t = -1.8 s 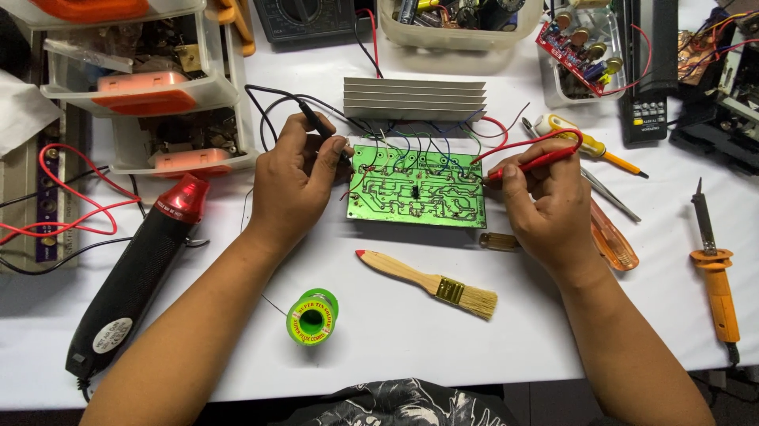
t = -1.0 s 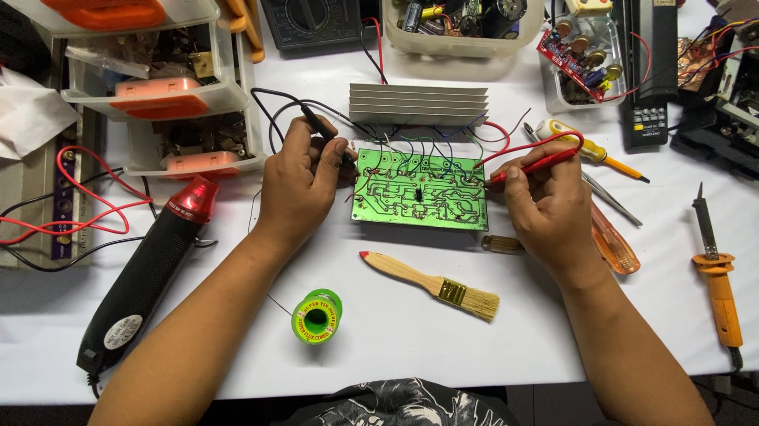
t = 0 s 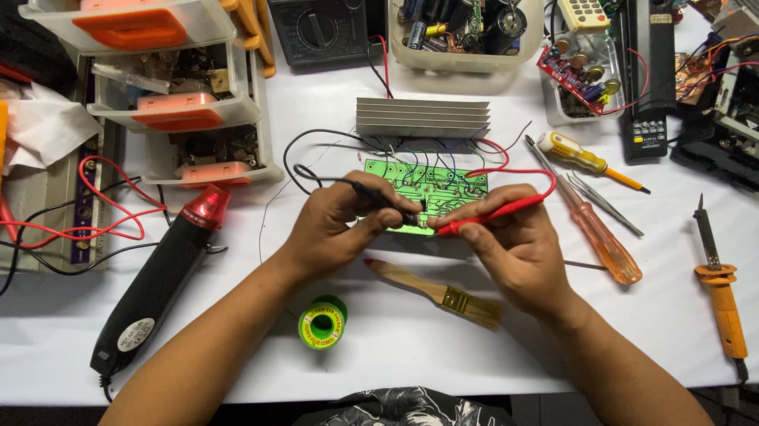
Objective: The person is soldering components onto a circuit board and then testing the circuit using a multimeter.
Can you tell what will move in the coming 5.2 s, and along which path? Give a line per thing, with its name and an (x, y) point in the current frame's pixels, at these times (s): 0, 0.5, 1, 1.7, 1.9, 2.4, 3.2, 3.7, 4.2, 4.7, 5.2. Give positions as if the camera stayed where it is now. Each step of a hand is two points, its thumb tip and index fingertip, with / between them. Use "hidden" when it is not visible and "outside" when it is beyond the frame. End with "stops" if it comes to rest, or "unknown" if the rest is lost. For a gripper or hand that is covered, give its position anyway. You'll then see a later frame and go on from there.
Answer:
black multimeter probe: (382, 201) (387, 209) (324, 146) (336, 150) (335, 150) (334, 149) stops
red multimeter probe: (489, 217) (482, 221) (559, 168) (542, 167) (541, 172) (546, 169) (535, 172) stops
left hand: (400, 217)/(400, 201) (404, 223)/(406, 213) (341, 154)/(340, 144) (351, 159)/(348, 151) stops
right hand: (464, 228)/(481, 210) (462, 234)/(477, 219) (539, 168)/(556, 158) (518, 174)/(532, 163) (521, 175)/(531, 165) (526, 175)/(536, 165) (516, 179)/(525, 167) (510, 179)/(522, 169) (513, 177)/(523, 168) (514, 179)/(527, 168) (508, 182)/(520, 172)

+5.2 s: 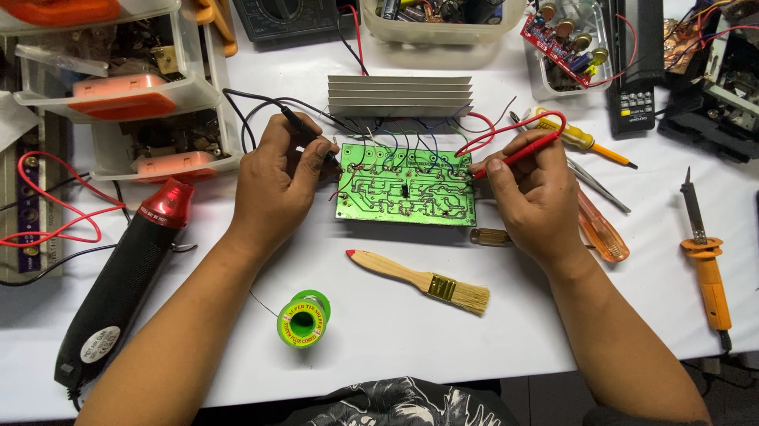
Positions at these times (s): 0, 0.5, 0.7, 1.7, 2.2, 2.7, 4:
red multimeter probe: (517, 155) (526, 152) (540, 138) (464, 138) (453, 151) (438, 162) (439, 162)
right hand: (493, 163)/(506, 151) (504, 157)/(517, 147) (537, 134)/(547, 121) (444, 148)/(453, 134) (431, 159)/(438, 148) (417, 169)/(421, 154) (420, 169)/(425, 163)

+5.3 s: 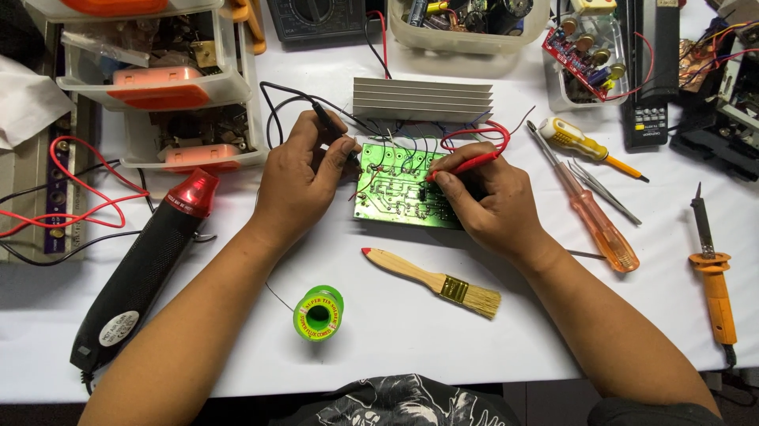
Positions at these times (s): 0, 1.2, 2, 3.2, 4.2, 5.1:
red multimeter probe: (464, 166) (463, 164) (474, 162) (469, 162) (469, 166) (516, 141)
right hand: (446, 169)/(450, 163) (444, 167)/(448, 160) (453, 169)/(460, 160) (451, 165)/(457, 158) (448, 175)/(455, 168) (490, 146)/(498, 136)

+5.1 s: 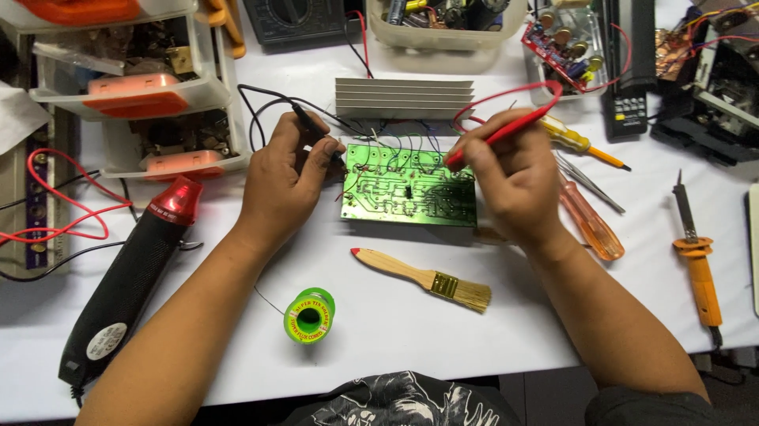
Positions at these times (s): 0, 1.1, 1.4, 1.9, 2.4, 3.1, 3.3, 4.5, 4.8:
red multimeter probe: (497, 136) (486, 156) (482, 157) (482, 156) (471, 163) (467, 166) (465, 166) (466, 168) (481, 163)
right hand: (471, 141)/(479, 131) (463, 163)/(470, 155) (462, 166)/(468, 158) (461, 168)/(467, 155) (449, 173)/(452, 163) (444, 179)/(443, 171) (444, 178)/(441, 171) (445, 178)/(442, 173) (458, 168)/(463, 164)

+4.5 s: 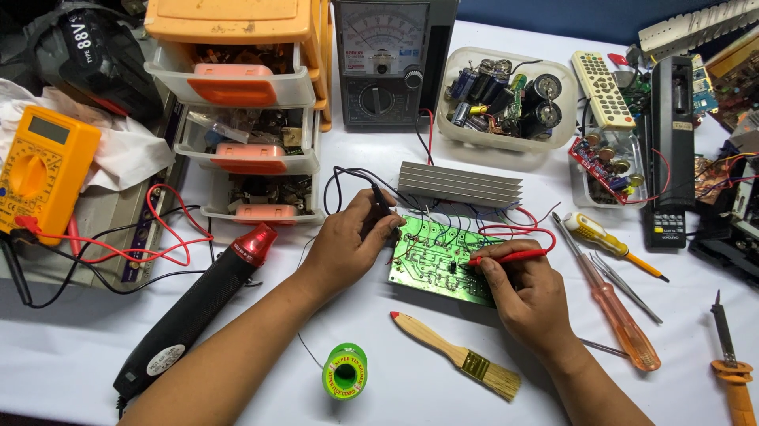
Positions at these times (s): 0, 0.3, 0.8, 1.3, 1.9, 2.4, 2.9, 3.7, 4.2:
right hand: (488, 262)/(485, 257) (501, 255)/(506, 252) (501, 259)/(505, 254) stops

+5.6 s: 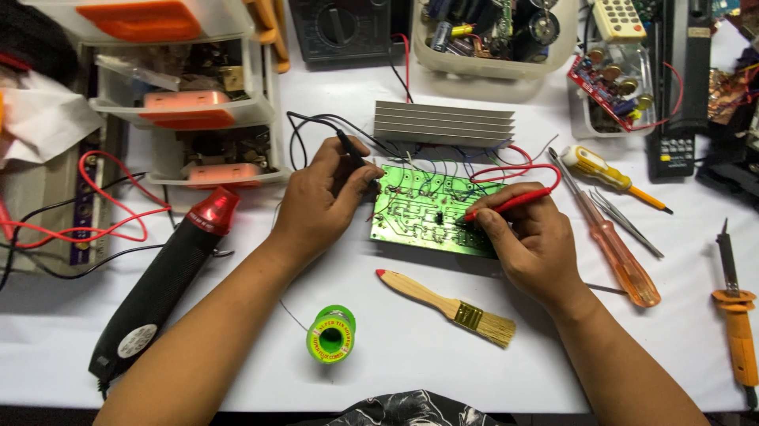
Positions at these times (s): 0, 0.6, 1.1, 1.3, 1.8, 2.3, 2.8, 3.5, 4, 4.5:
red multimeter probe: (508, 205) (507, 204) (526, 196) (527, 193) (520, 194) (519, 196) (520, 195) (520, 196) (518, 194) (524, 190)
right hand: (483, 214)/(491, 205) (484, 214)/(493, 205) (501, 202)/(508, 196) (501, 201)/(509, 195) (490, 203)/(498, 197) (491, 204)/(498, 197) (494, 203)/(501, 197) (495, 204)/(501, 198) (493, 202)/(501, 194) (502, 197)/(506, 190)

